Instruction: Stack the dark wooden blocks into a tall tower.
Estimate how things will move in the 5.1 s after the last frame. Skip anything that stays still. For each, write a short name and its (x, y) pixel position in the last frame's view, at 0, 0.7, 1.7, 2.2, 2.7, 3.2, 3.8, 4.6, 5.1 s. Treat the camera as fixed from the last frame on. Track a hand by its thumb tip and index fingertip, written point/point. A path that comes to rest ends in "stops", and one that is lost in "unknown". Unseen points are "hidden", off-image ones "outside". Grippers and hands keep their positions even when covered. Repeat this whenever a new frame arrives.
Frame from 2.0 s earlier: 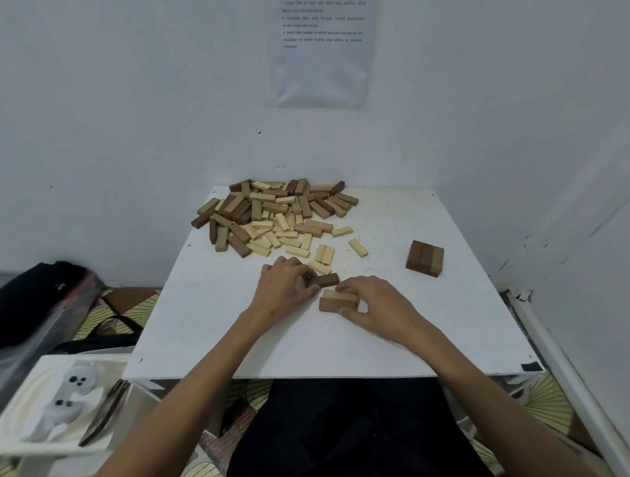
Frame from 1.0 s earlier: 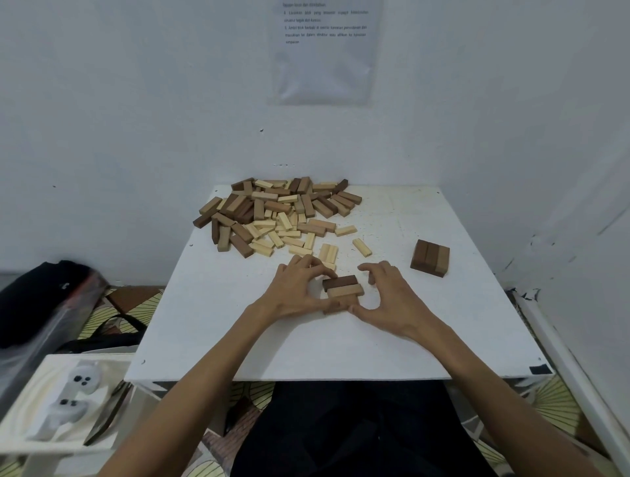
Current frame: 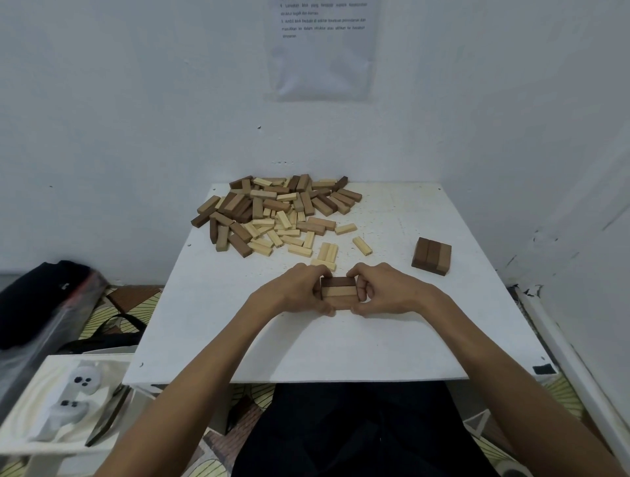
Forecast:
dark brown wooden block: (339, 281) (338, 282) (425, 236) (437, 238) stops
light brown wooden block: (340, 291) (338, 292) (424, 244) (435, 246) stops
brown wooden block: (340, 301) (340, 302) (424, 253) (434, 253) stops
left hand: (334, 312)/(330, 279) (334, 311)/(329, 282) (415, 258)/(417, 233) (425, 258)/(427, 235) (425, 261)/(428, 238) (425, 260)/(428, 238) (425, 262)/(428, 238) (424, 266)/(427, 231) (423, 259)/(425, 229)
right hand: (354, 307)/(349, 280) (352, 311)/(345, 280) (434, 263)/(436, 237) (443, 265)/(446, 242) (444, 267)/(447, 243) (444, 268)/(446, 245) (443, 269)/(445, 247) (439, 273)/(450, 227) (442, 265)/(445, 237)

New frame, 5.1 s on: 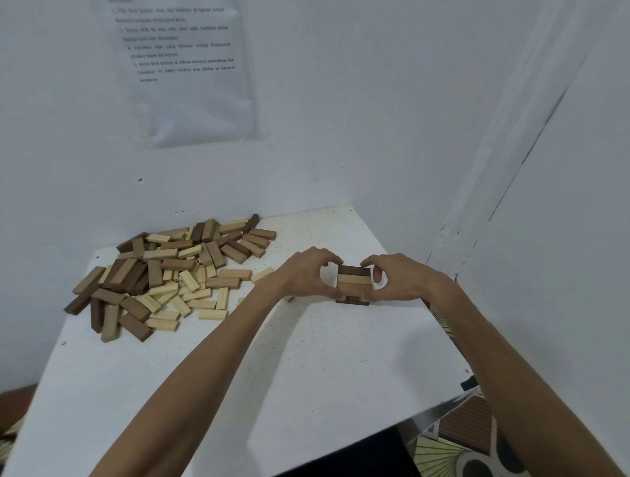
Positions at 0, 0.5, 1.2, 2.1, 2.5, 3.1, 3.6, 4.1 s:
brown wooden block: (222, 282) (222, 282) hidden (227, 283) (228, 275) (225, 276) (236, 358) (242, 379)
brown wooden block: (235, 273) (235, 273) hidden (238, 274) (237, 264) (232, 264) (239, 343) (238, 364)
light brown wooden block: (252, 248) (252, 248) hidden hidden (251, 247) (261, 260) (278, 362) (265, 371)
left hand: (344, 295)/(342, 261) (344, 292)/(342, 257) (269, 266)/(268, 258) (230, 276)/(230, 271) (233, 273)/(223, 269) (229, 277)/(221, 266) (247, 360)/(231, 348) (240, 397)/(236, 363)
right hand: (363, 297)/(361, 265) (358, 293)/(362, 255) (294, 263)/(294, 249) (251, 261)/(248, 258) (266, 252)/(267, 253) (273, 267)/(269, 251) (290, 362)/(281, 351) (277, 366)/(271, 344)

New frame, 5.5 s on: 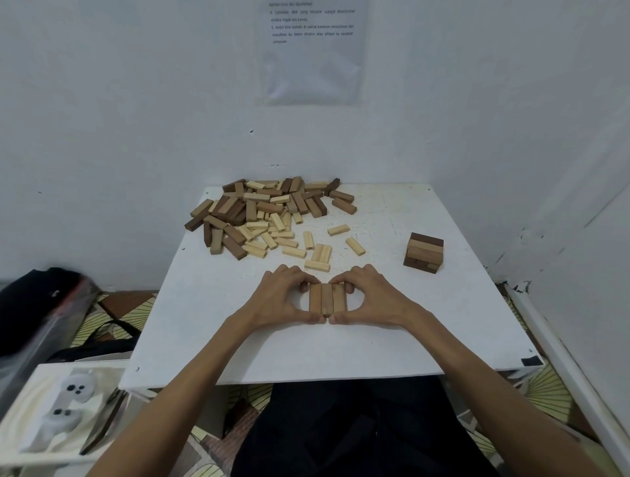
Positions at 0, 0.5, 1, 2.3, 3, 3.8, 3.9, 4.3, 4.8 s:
brown wooden block: (315, 299) (315, 298) (315, 298) (404, 238) (416, 239) stops
brown wooden block: (327, 299) (328, 298) (327, 298) (415, 240) (426, 241) stops
light brown wooden block: (340, 299) (340, 298) (339, 299) (427, 242) (438, 243) stops
left hand: (326, 318)/(320, 285) (327, 316)/(323, 284) (328, 318)/(322, 285) (412, 251)/(415, 227) (422, 252)/(425, 230) (426, 254)/(425, 232) (426, 255)/(425, 232) (414, 261)/(419, 228) (418, 257)/(420, 230)
right hand: (329, 318)/(330, 282) (328, 317)/(329, 280) (332, 317)/(331, 283) (420, 257)/(421, 230) (431, 257)/(434, 232) (433, 260)/(435, 234) (431, 260)/(434, 233) (432, 263)/(436, 230) (430, 261)/(434, 235)

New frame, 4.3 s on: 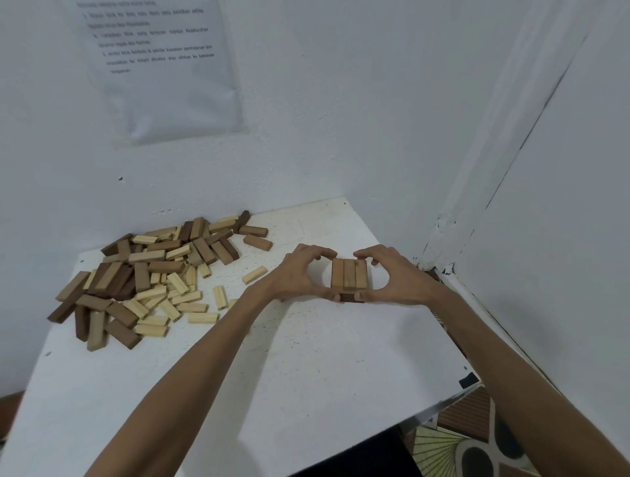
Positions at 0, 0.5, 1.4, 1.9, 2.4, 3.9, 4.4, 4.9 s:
brown wooden block: (253, 231) (253, 231) (253, 231) (253, 231) (253, 231) (250, 230) (252, 232) (263, 284)
left hand: (338, 299)/(337, 258) (342, 293)/(339, 260) (345, 294)/(339, 261) (333, 299)/(328, 261) (335, 297)/(332, 263) (231, 250)/(229, 240) (231, 254)/(228, 239) (226, 274)/(221, 256)
right hand: (357, 297)/(355, 255) (355, 293)/(354, 261) (354, 294)/(354, 260) (364, 284)/(360, 251) (357, 298)/(354, 250) (251, 240)/(262, 237) (248, 240)/(254, 222) (252, 270)/(253, 233)

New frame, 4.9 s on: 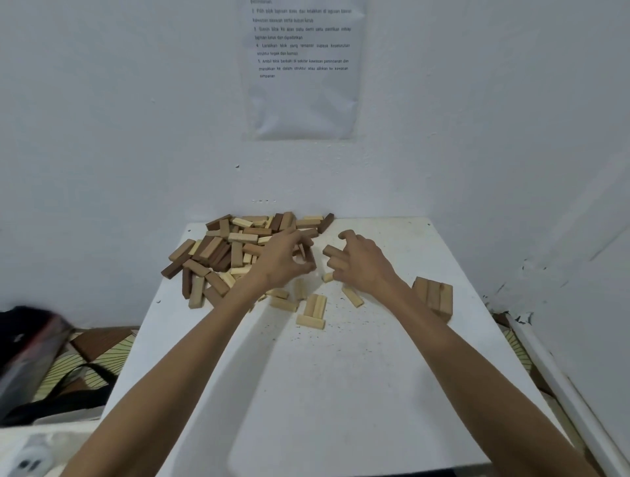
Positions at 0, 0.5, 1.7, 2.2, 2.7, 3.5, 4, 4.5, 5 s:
dark brown wooden block: (308, 258) (304, 351) (322, 346) (323, 343) (323, 344) (359, 295) (423, 277) (434, 279) (434, 279)
reddish brown wooden block: (335, 253) (338, 355) (325, 359) (325, 357) (324, 356) (359, 305) (423, 285) (433, 288) (434, 289)
brown wooden block: (339, 287) (347, 370) (329, 372) (328, 370) (326, 369) (360, 317) (422, 296) (433, 298) (432, 298)
left hand: (313, 268)/(312, 251) (305, 369)/(309, 342) (327, 386)/(309, 356) (322, 382)/(313, 345) (320, 383)/(309, 343) (355, 326)/(347, 290) (414, 300)/(409, 271) (424, 299)/(422, 272) (423, 302)/(422, 274)
right hand: (338, 270)/(343, 235) (348, 374)/(337, 334) (343, 377)/(331, 332) (341, 379)/(333, 339) (339, 377)/(333, 339) (375, 327)/(372, 293) (434, 307)/(433, 278) (444, 308)/(445, 280) (444, 309)/(445, 282)

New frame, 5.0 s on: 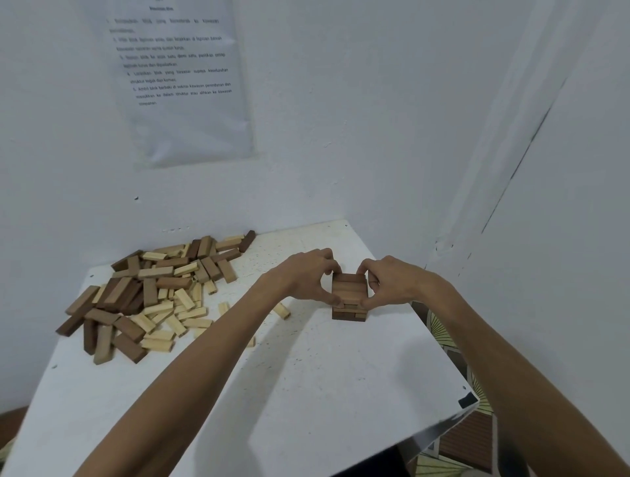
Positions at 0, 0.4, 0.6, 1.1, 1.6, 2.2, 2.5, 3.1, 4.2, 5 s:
dark brown wooden block: (247, 241) (247, 241) (247, 241) (247, 241) (247, 241) (247, 241) (247, 241) (247, 241) (249, 235) (261, 246)
brown wooden block: (211, 269) (211, 269) (211, 269) (211, 269) (211, 269) (211, 269) (211, 269) (211, 269) hidden (231, 266)
left hand: (341, 300)/(338, 274) (344, 300)/(341, 273) (343, 302)/(340, 275) (336, 314)/(341, 263) (337, 311)/(341, 277) (335, 306)/(340, 279) (338, 309)/(341, 273) (308, 281)/(305, 268) (226, 280)/(227, 267) (239, 271)/(246, 251)
right hand: (360, 303)/(359, 277) (362, 304)/(362, 276) (362, 305)/(361, 276) (361, 310)/(358, 270) (361, 308)/(357, 279) (361, 307)/(358, 280) (359, 310)/(357, 271) (329, 280)/(334, 260) (257, 249)/(248, 246) (268, 251)/(263, 251)

